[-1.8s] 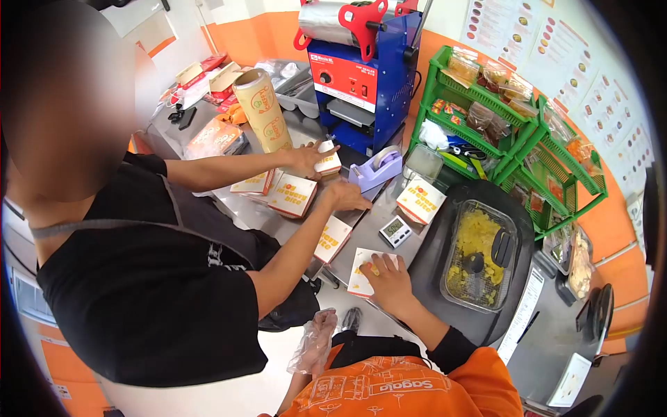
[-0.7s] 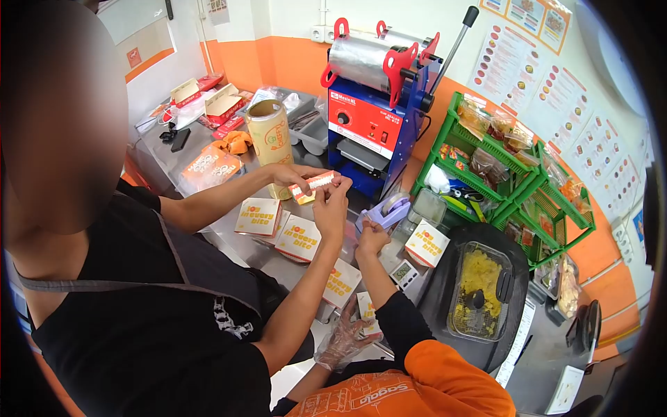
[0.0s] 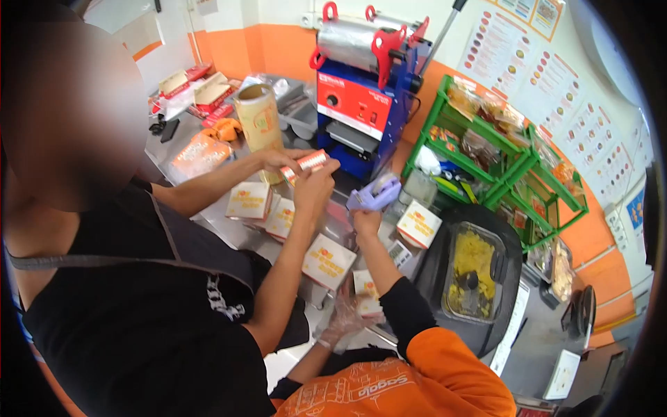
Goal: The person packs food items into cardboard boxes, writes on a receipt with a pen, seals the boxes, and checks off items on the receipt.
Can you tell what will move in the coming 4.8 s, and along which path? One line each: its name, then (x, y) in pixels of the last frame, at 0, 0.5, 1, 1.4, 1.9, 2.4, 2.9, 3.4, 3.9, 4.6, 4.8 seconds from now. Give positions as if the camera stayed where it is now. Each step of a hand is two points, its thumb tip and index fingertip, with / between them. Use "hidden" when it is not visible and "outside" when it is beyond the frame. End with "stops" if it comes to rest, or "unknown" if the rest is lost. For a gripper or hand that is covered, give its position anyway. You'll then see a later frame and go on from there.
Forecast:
white and orange printed food box: (367, 293) (382, 292) (384, 292) (386, 289) (398, 296) (388, 311) (386, 279) stops
white and orange printed food box: (327, 262) (327, 262) (327, 262) (327, 262) (327, 262) (327, 262) (327, 262) (347, 322) (519, 313) (589, 297) (597, 302)
left hand: (377, 319)/(369, 292) (382, 314)/(379, 288) (386, 321)/(384, 290) (392, 330)/(388, 290) (399, 335)/(394, 292) (386, 346)/(390, 312) (343, 331)/(320, 304) (340, 344)/(330, 312) (518, 357)/(496, 256) (591, 337)/(579, 269) (596, 336)/(587, 267)
right hand: (349, 209)/(350, 209) (403, 327)/(400, 328) (395, 317)/(396, 316) (395, 311)/(397, 312) (398, 320)/(410, 319) (396, 342)/(407, 280) (326, 299)/(344, 247) (357, 349)/(354, 300) (523, 346)/(531, 289) (587, 341)/(619, 326) (584, 333)/(597, 348)

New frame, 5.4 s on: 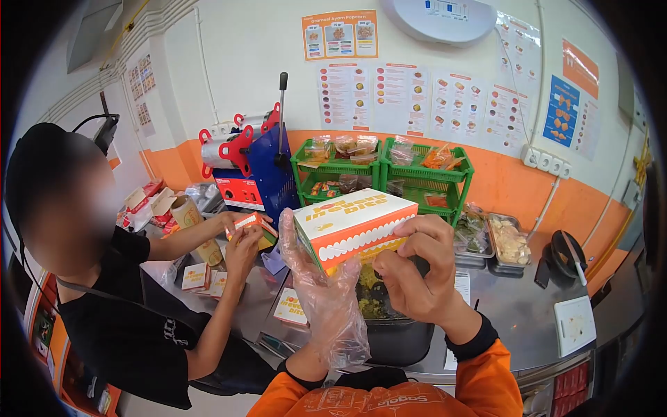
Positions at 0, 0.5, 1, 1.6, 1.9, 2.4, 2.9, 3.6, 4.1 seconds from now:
white and orange printed food box: (354, 228) (358, 227) (374, 239) (361, 244) (363, 238) (382, 245) (376, 248) (345, 246) (336, 243)
left hand: (361, 254)/(290, 217) (365, 251)/(297, 215) (368, 269)/(314, 215) (367, 265)/(296, 216) (363, 258)/(294, 210) (389, 294)/(311, 209) (404, 293)/(347, 254) (325, 251)/(309, 235) (371, 281)/(330, 222)
right hand: (380, 265)/(380, 257) (383, 256)/(385, 248) (394, 252)/(405, 259) (381, 281)/(382, 257) (383, 288)/(391, 244) (423, 275)/(409, 211) (383, 289)/(383, 247) (384, 285)/(372, 270) (381, 276)/(370, 262)

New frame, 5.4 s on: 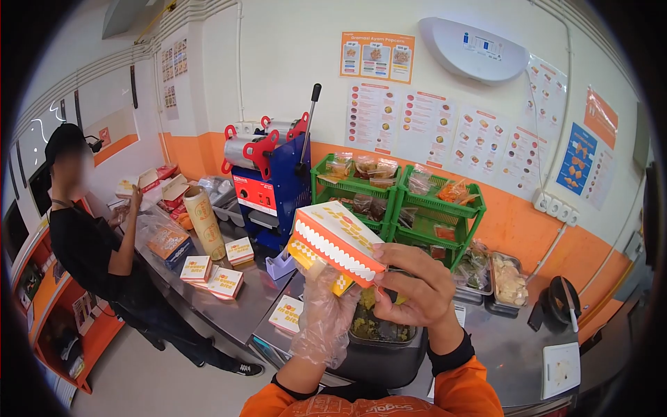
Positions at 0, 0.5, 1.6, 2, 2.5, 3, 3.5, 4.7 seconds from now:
white and orange printed food box: (336, 246) (346, 263) (297, 266) (274, 265) (243, 258) (238, 267) (257, 293) (189, 283)
left hand: (333, 265)/(330, 247) (312, 283)/(282, 243) (287, 287)/(243, 248) (265, 283)/(219, 244) (226, 279)/(204, 237) (194, 283)/(203, 253) (214, 313)/(222, 275) (157, 274)/(165, 266)
right hand: (379, 283)/(378, 276) (376, 302)/(358, 253) (288, 295)/(277, 292) (268, 285)/(251, 280) (237, 276)/(230, 263) (249, 264)/(247, 237) (261, 317)/(266, 286) (193, 301)/(193, 272)

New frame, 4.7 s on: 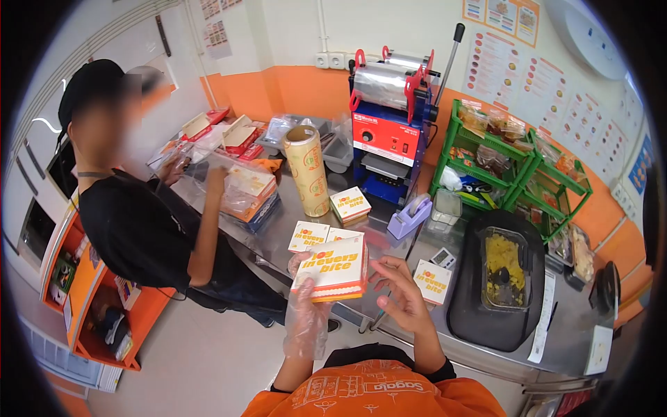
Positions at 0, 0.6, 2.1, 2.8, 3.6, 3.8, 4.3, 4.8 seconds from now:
white and orange printed food box: (430, 281) (430, 281) (430, 281) (391, 261) (368, 255) stops
white and orange printed food box: (332, 268) (350, 268) (339, 243) (337, 238) (337, 238) (337, 238) hidden hidden
small white and orange food box: (350, 205) (350, 205) (350, 205) (350, 205) (351, 205) (376, 223) (375, 244) (378, 244)
left hand: (312, 278)/(308, 255) (343, 267)/(336, 251) (307, 277)/(291, 271) (311, 280)/(297, 278) (284, 334)/(269, 335) (283, 335)/(268, 333) (317, 299)/(304, 291) (516, 328)/(511, 344)
right hand: (371, 304)/(374, 264) (366, 297)/(370, 265) (344, 260)/(346, 223) (395, 280)/(401, 241) (358, 220)/(348, 187) (384, 240)/(374, 201) (390, 279)/(410, 228) (558, 324)/(558, 329)

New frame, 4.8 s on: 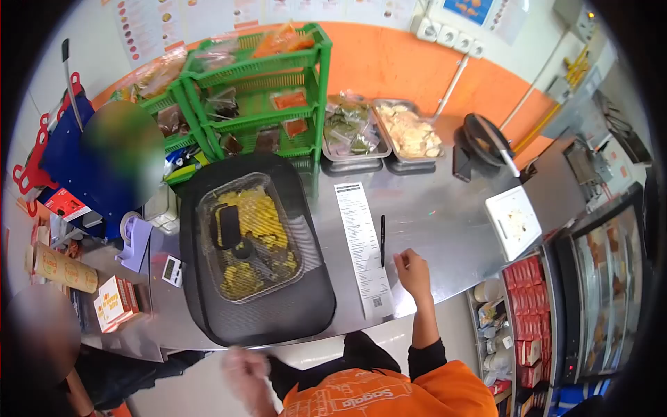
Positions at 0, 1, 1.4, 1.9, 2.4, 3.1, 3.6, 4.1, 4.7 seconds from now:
black pen: (382, 241) (383, 228) (385, 221) (389, 220) (380, 225) (383, 237) (390, 232) (396, 244) (391, 256)
left hand: (231, 353)/(251, 368) (350, 260)/(353, 252) (349, 258)/(353, 252) (347, 256)/(354, 252) (347, 256)/(355, 252) (345, 262)/(355, 253) (348, 264)/(357, 256) (361, 288)/(365, 279) (358, 291)/(363, 283)
right hand: (393, 255)/(400, 259) (367, 220)/(366, 217) (365, 214)/(365, 210) (365, 218)/(365, 215) (360, 224)/(360, 220) (364, 236)/(362, 231) (370, 232)/(369, 228) (377, 238)/(376, 234) (370, 258)/(370, 254)

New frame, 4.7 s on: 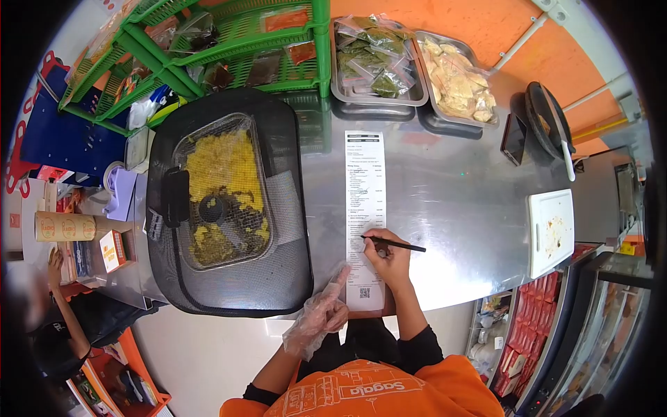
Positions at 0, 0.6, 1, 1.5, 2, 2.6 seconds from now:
black pen: (394, 243) (393, 255) (392, 267) (390, 262) (388, 263) (426, 198)
left hand: (336, 287)/(350, 271) (336, 289)/(349, 273) (330, 288)/(348, 271) (328, 287)/(351, 275) (328, 290)/(354, 277) (188, 403)/(219, 381)
right hand: (366, 242)/(367, 236) (366, 255)/(366, 249) (365, 269)/(366, 263) (367, 264)/(365, 259) (365, 268)/(365, 264) (409, 223)/(426, 222)

